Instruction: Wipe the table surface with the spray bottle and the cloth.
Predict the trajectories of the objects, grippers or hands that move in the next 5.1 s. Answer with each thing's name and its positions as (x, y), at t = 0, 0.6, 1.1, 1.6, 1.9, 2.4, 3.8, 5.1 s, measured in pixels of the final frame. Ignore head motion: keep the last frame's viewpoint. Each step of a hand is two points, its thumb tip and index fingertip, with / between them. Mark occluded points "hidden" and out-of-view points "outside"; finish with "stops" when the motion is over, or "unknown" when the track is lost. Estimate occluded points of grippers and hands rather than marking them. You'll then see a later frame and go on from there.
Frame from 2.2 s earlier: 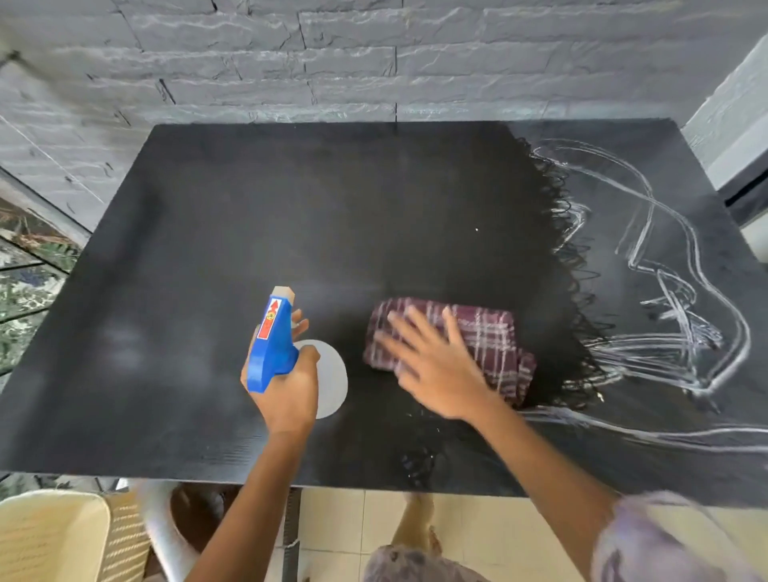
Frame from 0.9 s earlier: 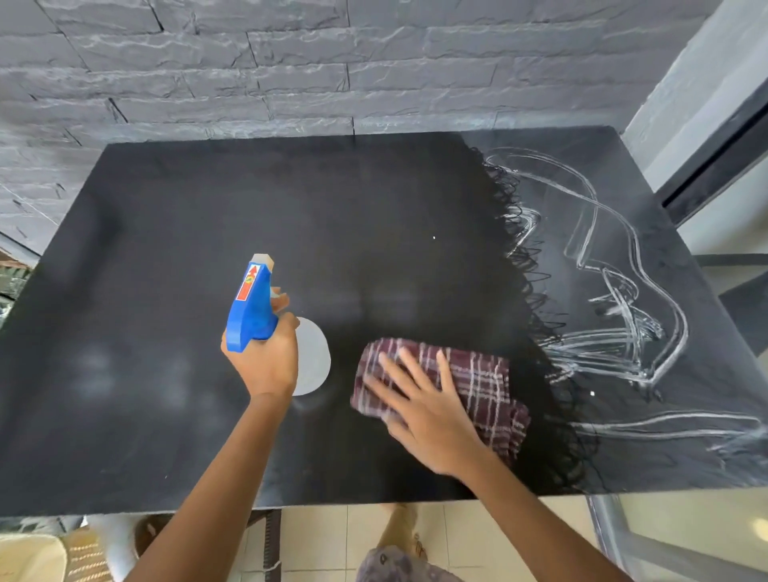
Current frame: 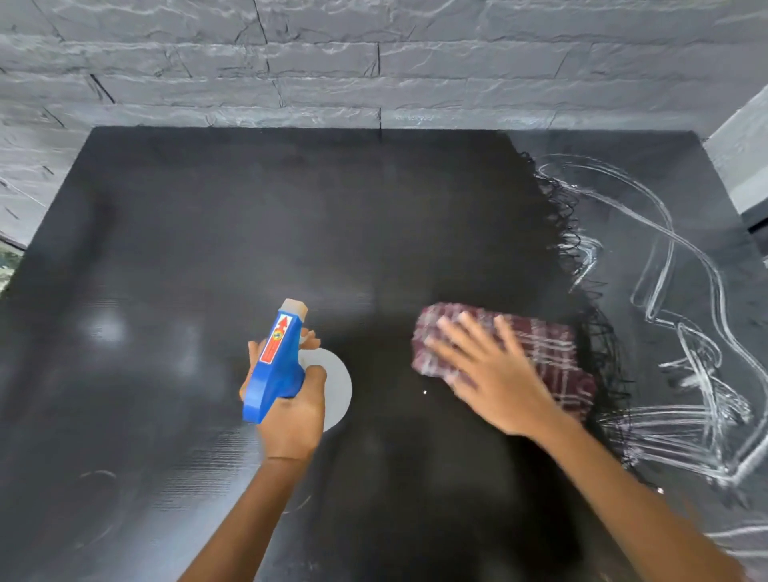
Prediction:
white spray bottle with blue trigger head: (295, 373) (203, 482) (179, 507) (182, 515) (191, 537) outside (546, 347) (484, 171)
maroon plaid cloth: (504, 358) (358, 399) (463, 395) (551, 522) (480, 528) outside outside (605, 179)
left hand: (309, 360)/(299, 337) (230, 467)/(206, 467) (200, 495)/(177, 490) (203, 502)/(186, 471) (218, 523)/(201, 484) outside (576, 299)/(573, 292) (491, 154)/(477, 134)
right hand: (454, 361)/(438, 322) (311, 454)/(286, 421) (401, 384)/(398, 344) (477, 496)/(471, 448) (415, 532)/(397, 485) outside outside (562, 147)/(566, 129)

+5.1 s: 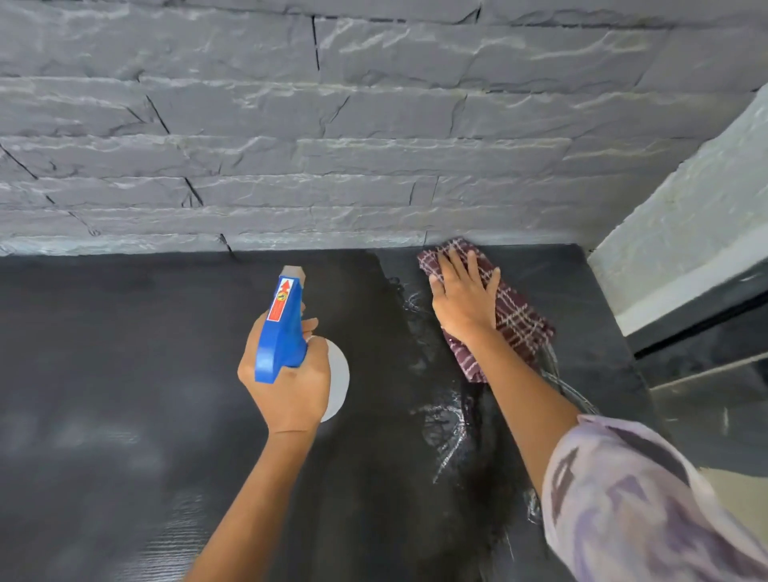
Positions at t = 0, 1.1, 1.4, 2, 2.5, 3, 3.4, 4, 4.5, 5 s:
white spray bottle with blue trigger head: (299, 352) (300, 353) (297, 355) (296, 355) (295, 350) (295, 348) (292, 419) outside outside outside
maroon plaid cloth: (486, 310) (492, 347) (439, 305) (425, 344) (451, 323) (504, 326) (567, 464) outside outside outside
left hand: (307, 329)/(289, 304) (311, 336)/(293, 311) (305, 337)/(289, 311) (308, 335)/(292, 312) (307, 330)/(289, 307) (309, 328)/(299, 312) (305, 404)/(298, 373) outside/(275, 557) outside/(281, 568) outside
right hand: (435, 275)/(442, 251) (428, 313)/(440, 285) (371, 301)/(376, 271) (365, 374)/(354, 337) (394, 343)/(391, 309) (443, 312)/(448, 281) (497, 476)/(486, 425) outside outside outside

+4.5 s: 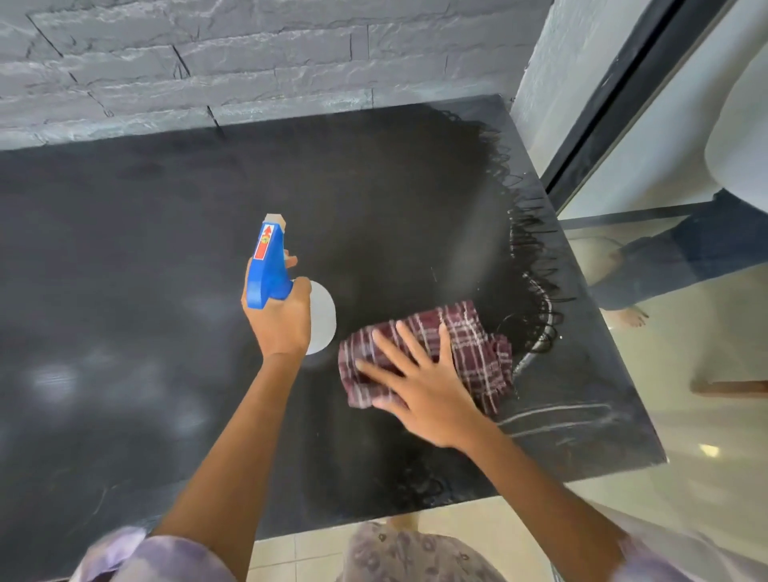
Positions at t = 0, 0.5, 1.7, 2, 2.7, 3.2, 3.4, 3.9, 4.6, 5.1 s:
white spray bottle with blue trigger head: (286, 292) (278, 338) (250, 416) (252, 421) (436, 463) (467, 368) (459, 304) (453, 210) (409, 127) (388, 132)
maroon plaid cloth: (426, 358) (458, 368) (524, 437) (469, 477) (734, 529) (744, 388) (728, 315) (679, 223) (536, 174) (513, 144)
left hand: (296, 280)/(280, 256) (292, 329)/(283, 295) (262, 400)/(230, 381) (268, 402)/(239, 381) (493, 443)/(508, 439) (499, 326)/(503, 318) (492, 263)/(491, 256) (479, 164)/(472, 154) (416, 109)/(420, 82) (396, 115)/(382, 98)
right hand: (382, 404)/(369, 366) (394, 368)/(395, 332) (454, 421)/(457, 378) (435, 512)/(406, 475) outside/(758, 441) (762, 333)/(749, 296) (751, 264)/(739, 228) (691, 179)/(681, 148) (532, 122)/(535, 118) (502, 106)/(515, 104)

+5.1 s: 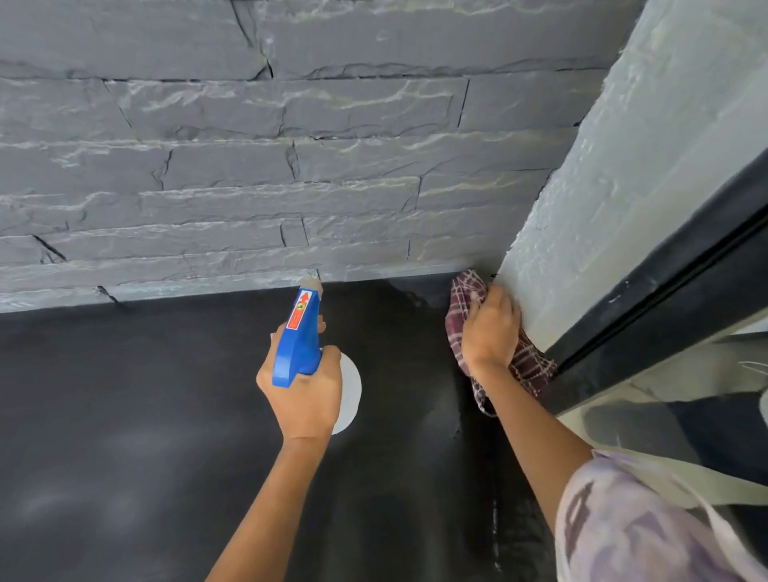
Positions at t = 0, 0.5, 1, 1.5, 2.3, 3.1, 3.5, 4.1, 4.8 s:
white spray bottle with blue trigger head: (313, 364) (314, 361) (315, 361) (313, 361) (310, 365) outside outside outside outside
maroon plaid cloth: (492, 342) (490, 349) (413, 315) (469, 315) (469, 452) outside outside outside outside
left hand: (327, 338)/(308, 318) (329, 338)/(308, 320) (326, 342)/(314, 326) (325, 334)/(302, 325) (329, 347)/(308, 326) outside outside outside outside
right hand: (476, 298)/(493, 290) (450, 315)/(462, 289) (358, 322)/(349, 291) (419, 311)/(417, 282) (425, 502)/(403, 445) outside outside outside outside

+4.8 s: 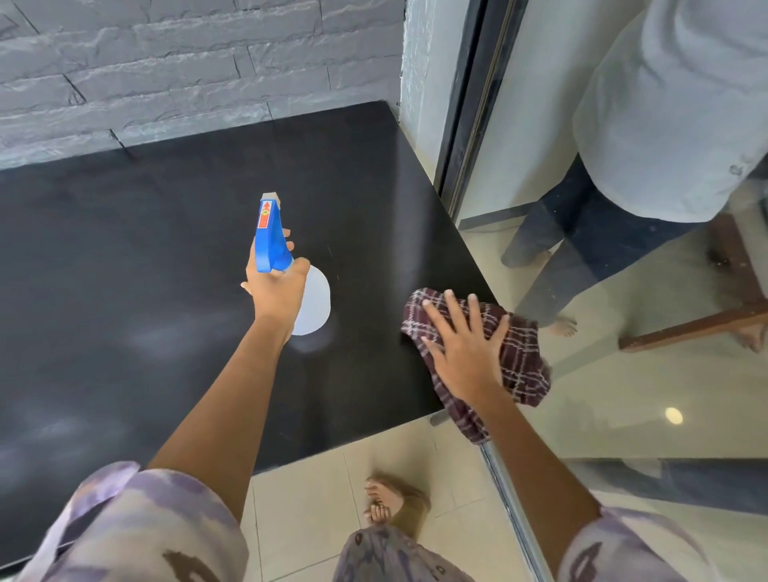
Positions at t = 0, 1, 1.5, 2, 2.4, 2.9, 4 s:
white spray bottle with blue trigger head: (284, 268) (235, 345) (88, 459) outside outside outside outside
maroon plaid cloth: (478, 358) (391, 422) (344, 410) outside outside outside outside
left hand: (301, 259)/(279, 231) (249, 322)/(224, 304) (87, 424)/(68, 410) outside outside outside outside
right hand: (423, 338)/(427, 300) (362, 468)/(332, 420) (317, 354)/(324, 353) outside outside outside outside

